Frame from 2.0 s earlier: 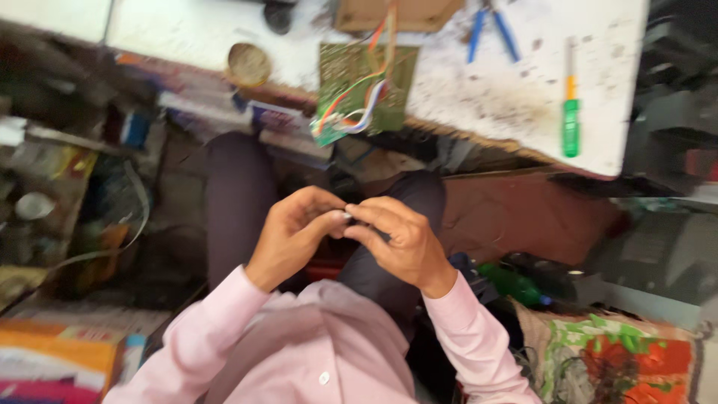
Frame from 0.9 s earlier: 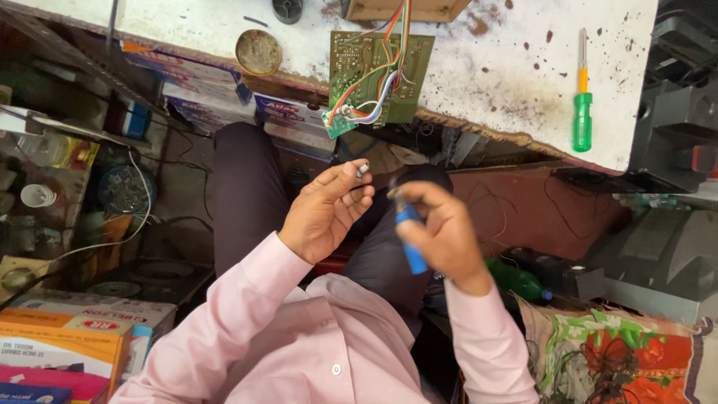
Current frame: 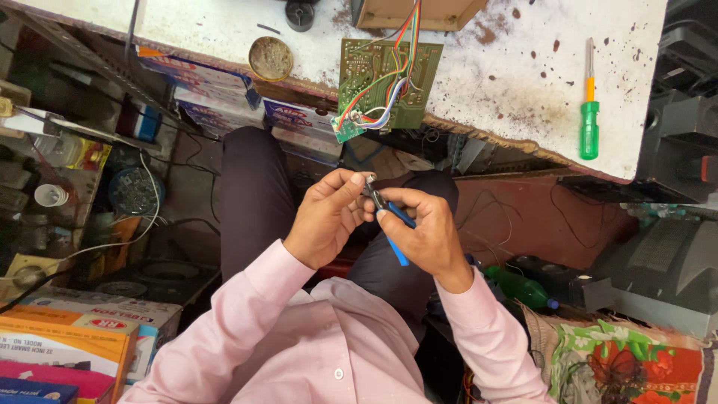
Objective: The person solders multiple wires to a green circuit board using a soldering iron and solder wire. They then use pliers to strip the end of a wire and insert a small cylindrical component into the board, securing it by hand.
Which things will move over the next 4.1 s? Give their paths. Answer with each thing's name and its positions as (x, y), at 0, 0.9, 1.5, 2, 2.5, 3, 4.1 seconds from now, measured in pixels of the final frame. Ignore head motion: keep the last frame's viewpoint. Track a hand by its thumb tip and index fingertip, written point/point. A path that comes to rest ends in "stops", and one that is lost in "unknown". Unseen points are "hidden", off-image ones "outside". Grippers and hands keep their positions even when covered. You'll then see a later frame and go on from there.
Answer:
blue-handled cutting pliers: (389, 218) (360, 234) (354, 215) (328, 218) (589, 130) (643, 102) (643, 102)
small metal potentiometer: (369, 180) (347, 203) (345, 197) (361, 190) (377, 184) (476, 178) (488, 156)
left hand: (355, 176)/(367, 180) (344, 190)/(348, 186) (341, 177)/(348, 174) (324, 181)/(327, 179) (370, 178)/(383, 174) (464, 180)/(473, 170) (483, 161)/(481, 144)
right hand: (382, 213)/(374, 196) (351, 221)/(349, 229) (348, 215)/(342, 210) (324, 221)/(322, 210) (568, 134)/(592, 119) (555, 153)/(570, 132) (505, 160)/(507, 147)

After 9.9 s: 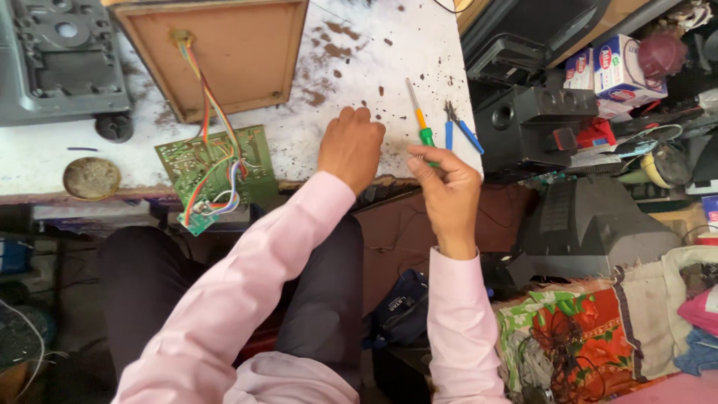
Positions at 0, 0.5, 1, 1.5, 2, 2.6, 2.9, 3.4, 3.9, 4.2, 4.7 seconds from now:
green circuit board with wires: (218, 172) (218, 172) (218, 172) (218, 172) (218, 172) (236, 165) (250, 160) (219, 167) (198, 160) (199, 163) (204, 162)
small metal potentiometer: hidden (363, 221) (297, 252) (292, 252) (304, 225) (312, 203) (316, 195) (250, 186) (186, 164) (180, 165) (195, 168)
left hand: (370, 143)/(375, 142) (358, 229)/(362, 205) (288, 256)/(293, 244) (287, 257)/(287, 245) (272, 244)/(263, 219) (258, 197)/(260, 120) (272, 204)/(244, 102) (246, 245)/(223, 105) (202, 250)/(211, 101) (207, 251)/(206, 100) (227, 254)/(203, 102)
right hand: (413, 160)/(415, 147) (372, 224)/(371, 210) (337, 239)/(330, 237) (307, 254)/(300, 249) (313, 233)/(308, 225) (319, 212)/(316, 200) (321, 204)/(319, 188) (260, 196)/(263, 178) (199, 174)/(198, 152) (195, 174)/(195, 153) (206, 179)/(209, 166)

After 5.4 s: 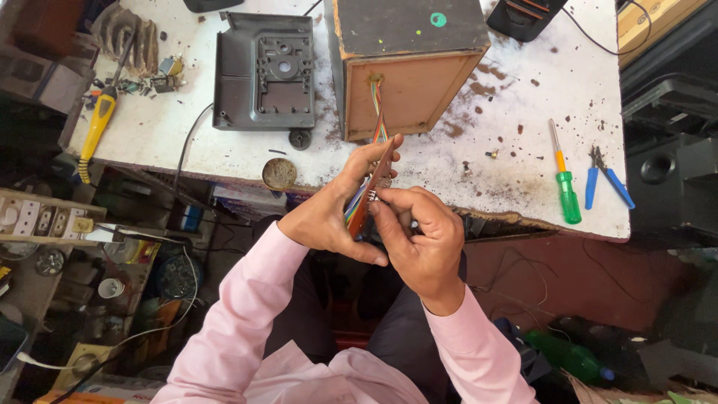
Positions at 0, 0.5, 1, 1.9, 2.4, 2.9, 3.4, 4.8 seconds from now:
small metal potentiometer: (374, 195) (373, 195) (377, 206) hidden hidden hidden hidden (380, 224)
left hand: (382, 266)/(394, 139) (380, 265)/(392, 139) (384, 269)/(391, 143) (409, 290)/(389, 266) (386, 227)/(382, 204) (382, 218)/(384, 201) (387, 212)/(394, 199) (360, 226)/(379, 219)
right hand: (377, 202)/(382, 193) (375, 203)/(377, 200) (390, 214)/(388, 193) (416, 226)/(410, 207) (410, 226)/(407, 214) (503, 178)/(505, 166) (503, 173)/(503, 160) (405, 241)/(397, 225)

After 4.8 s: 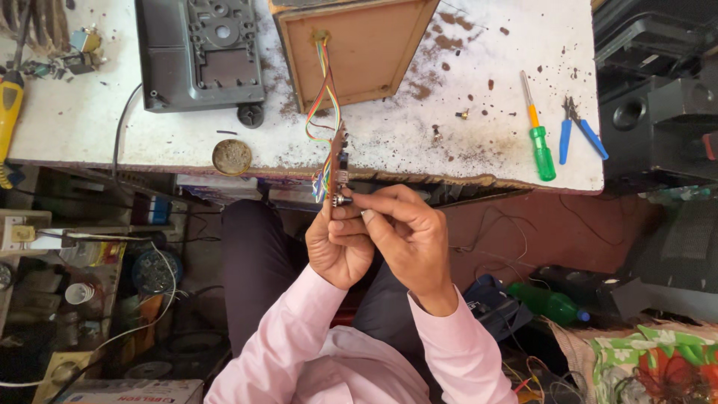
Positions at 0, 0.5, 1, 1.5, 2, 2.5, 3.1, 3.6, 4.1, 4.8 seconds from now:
green circuit board with wires: (337, 168) (352, 169) (353, 174) (353, 179) stops
small metal potentiometer: (342, 199) (352, 201) (360, 202) (359, 204) (362, 203) (367, 208) (364, 212) (363, 213) (361, 215) (378, 219)
left hand: (324, 202)/(343, 193) (334, 205)/(353, 197) (341, 205)/(361, 204) (341, 205)/(364, 201) (343, 207)/(361, 205) (345, 212)/(362, 203) (339, 211)/(356, 211) (340, 212)/(359, 206) (337, 214)/(353, 211) (334, 214)/(353, 212)
right hand: (371, 214)/(360, 198) (379, 205)/(371, 197) (379, 206)/(378, 190) (378, 211)/(379, 198) (378, 212)/(379, 197) (378, 217)/(379, 205) (373, 219)/(374, 210) (370, 221)/(375, 211) (369, 224)/(373, 213) (385, 227)/(387, 211)

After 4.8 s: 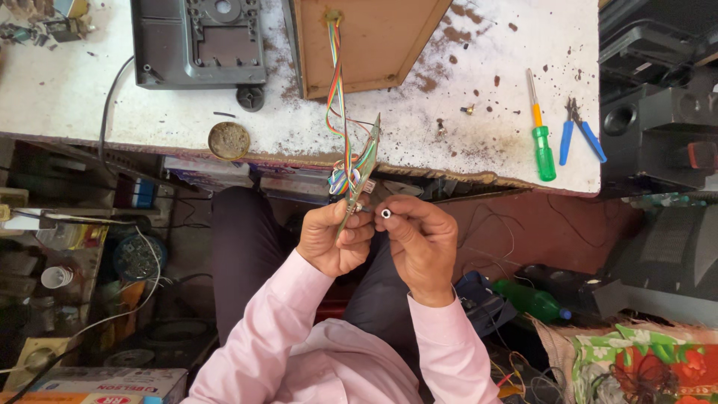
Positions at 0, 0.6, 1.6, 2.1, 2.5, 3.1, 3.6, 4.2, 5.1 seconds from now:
small metal potentiometer: (384, 213) (370, 209) (372, 211) (372, 210) (374, 217) (369, 219) (369, 217) (368, 215) hidden
left hand: (338, 206)/(356, 205) (339, 203)/(355, 204) (347, 204)/(368, 194) (347, 204)/(366, 202) (341, 204)/(361, 201) (342, 200)/(360, 204) (344, 199)/(361, 199) (346, 196)/(360, 197) (355, 199)/(372, 176)
right hand: (391, 221)/(394, 206) (381, 220)/(384, 204) (378, 217)/(385, 203) (375, 220)/(380, 203) (371, 221)/(383, 179) (368, 227)/(346, 198) (373, 214)/(352, 197) (375, 208)/(356, 196) (390, 194)/(412, 138)

